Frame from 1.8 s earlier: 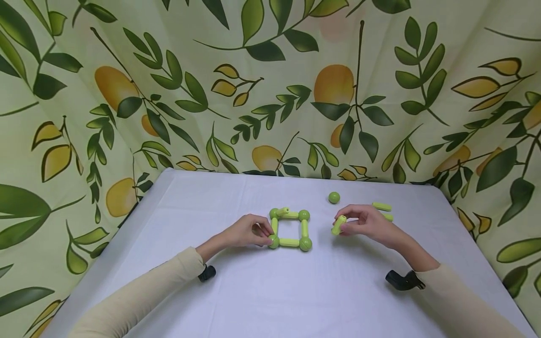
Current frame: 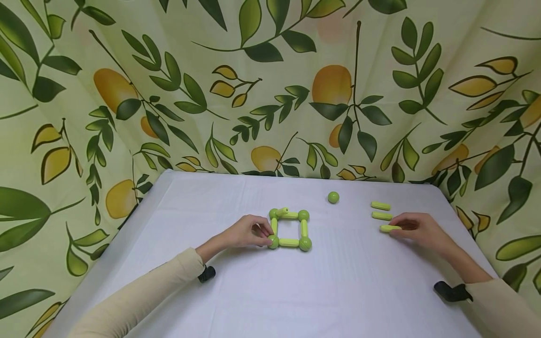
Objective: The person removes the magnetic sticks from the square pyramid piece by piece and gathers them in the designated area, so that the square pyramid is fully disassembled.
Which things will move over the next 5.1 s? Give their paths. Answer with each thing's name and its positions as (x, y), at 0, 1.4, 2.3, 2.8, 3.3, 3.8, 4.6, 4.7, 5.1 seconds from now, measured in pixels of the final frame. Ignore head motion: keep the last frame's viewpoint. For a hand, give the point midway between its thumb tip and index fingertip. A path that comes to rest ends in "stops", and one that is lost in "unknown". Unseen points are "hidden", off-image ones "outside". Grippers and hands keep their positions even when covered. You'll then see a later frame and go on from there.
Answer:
left hand: (274, 243) (274, 243) (274, 239) (274, 240) (271, 228) (274, 215) stops
right hand: (396, 231) (398, 230) (368, 211) (334, 211) (305, 210) (291, 212) (287, 213) (287, 213) (291, 208)

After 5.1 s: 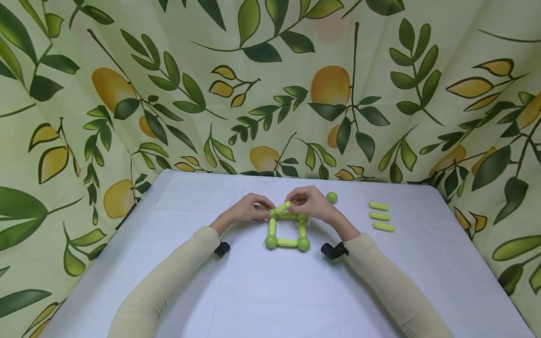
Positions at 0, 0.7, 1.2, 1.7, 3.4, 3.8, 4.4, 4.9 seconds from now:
light green magnetic stick: (284, 207) (313, 207) (335, 210) (364, 216) (387, 238) stops
right hand: (290, 208) (321, 208) (343, 212) (374, 218) (399, 242) (400, 241) (376, 223) (345, 221)

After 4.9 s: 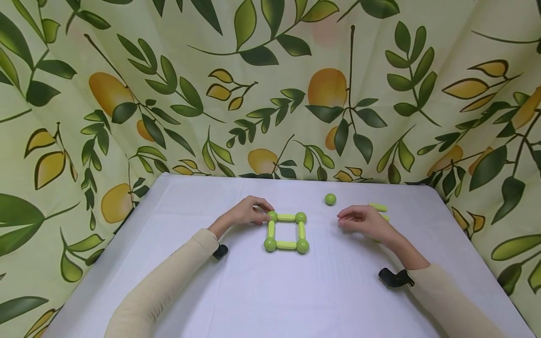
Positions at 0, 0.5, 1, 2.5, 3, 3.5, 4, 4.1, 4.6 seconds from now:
left hand: (274, 217) (274, 217) (277, 215) (302, 216) stops
right hand: (343, 223) (325, 226) (312, 230) (306, 232) stops

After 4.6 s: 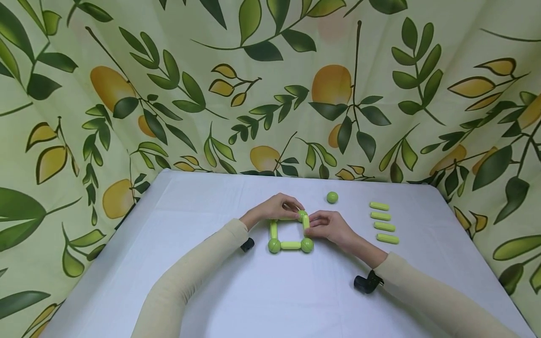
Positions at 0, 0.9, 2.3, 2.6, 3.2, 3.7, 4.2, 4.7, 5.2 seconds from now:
light green magnetic stick: (306, 223) (333, 224) (403, 211) (407, 209) (405, 209) (407, 209) stops
left hand: (304, 215) (304, 215) (304, 215) (304, 215) (303, 215) (304, 215) (304, 215) (298, 215) (291, 218)
right hand: (309, 229) (336, 229) (409, 214) (414, 212) (410, 210) (412, 212) (416, 213) (422, 204) (385, 202)

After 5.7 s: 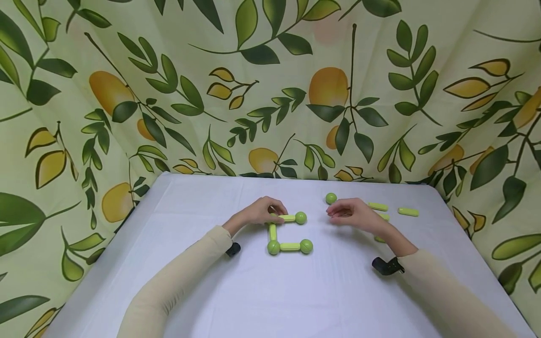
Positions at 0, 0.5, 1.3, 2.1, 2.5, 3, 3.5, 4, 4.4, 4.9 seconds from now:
green magnetic ball: (301, 218) (301, 218) (300, 218) (302, 218) (315, 218) (330, 213) stops
right hand: (333, 219) (312, 218) (296, 223) (299, 222) (313, 220) (330, 214) stops

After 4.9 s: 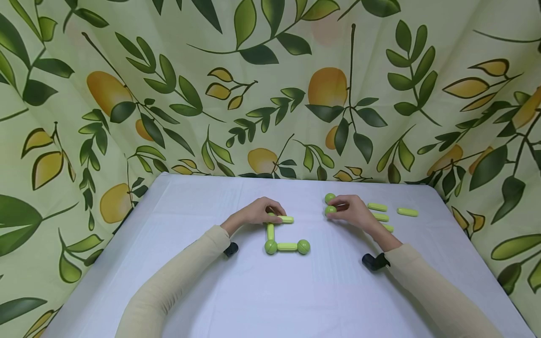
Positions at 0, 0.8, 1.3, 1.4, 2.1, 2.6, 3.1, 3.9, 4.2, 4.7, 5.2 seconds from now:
light green magnetic stick: (285, 220) (285, 219) (285, 220) (285, 220) (284, 220) (284, 220) (285, 220) (307, 215) (319, 214) (351, 214) (393, 217)
right hand: (331, 212) (334, 201) (310, 208) (306, 210) (291, 220) (285, 223) (286, 224) (310, 218) (322, 218) (355, 218) (397, 220)

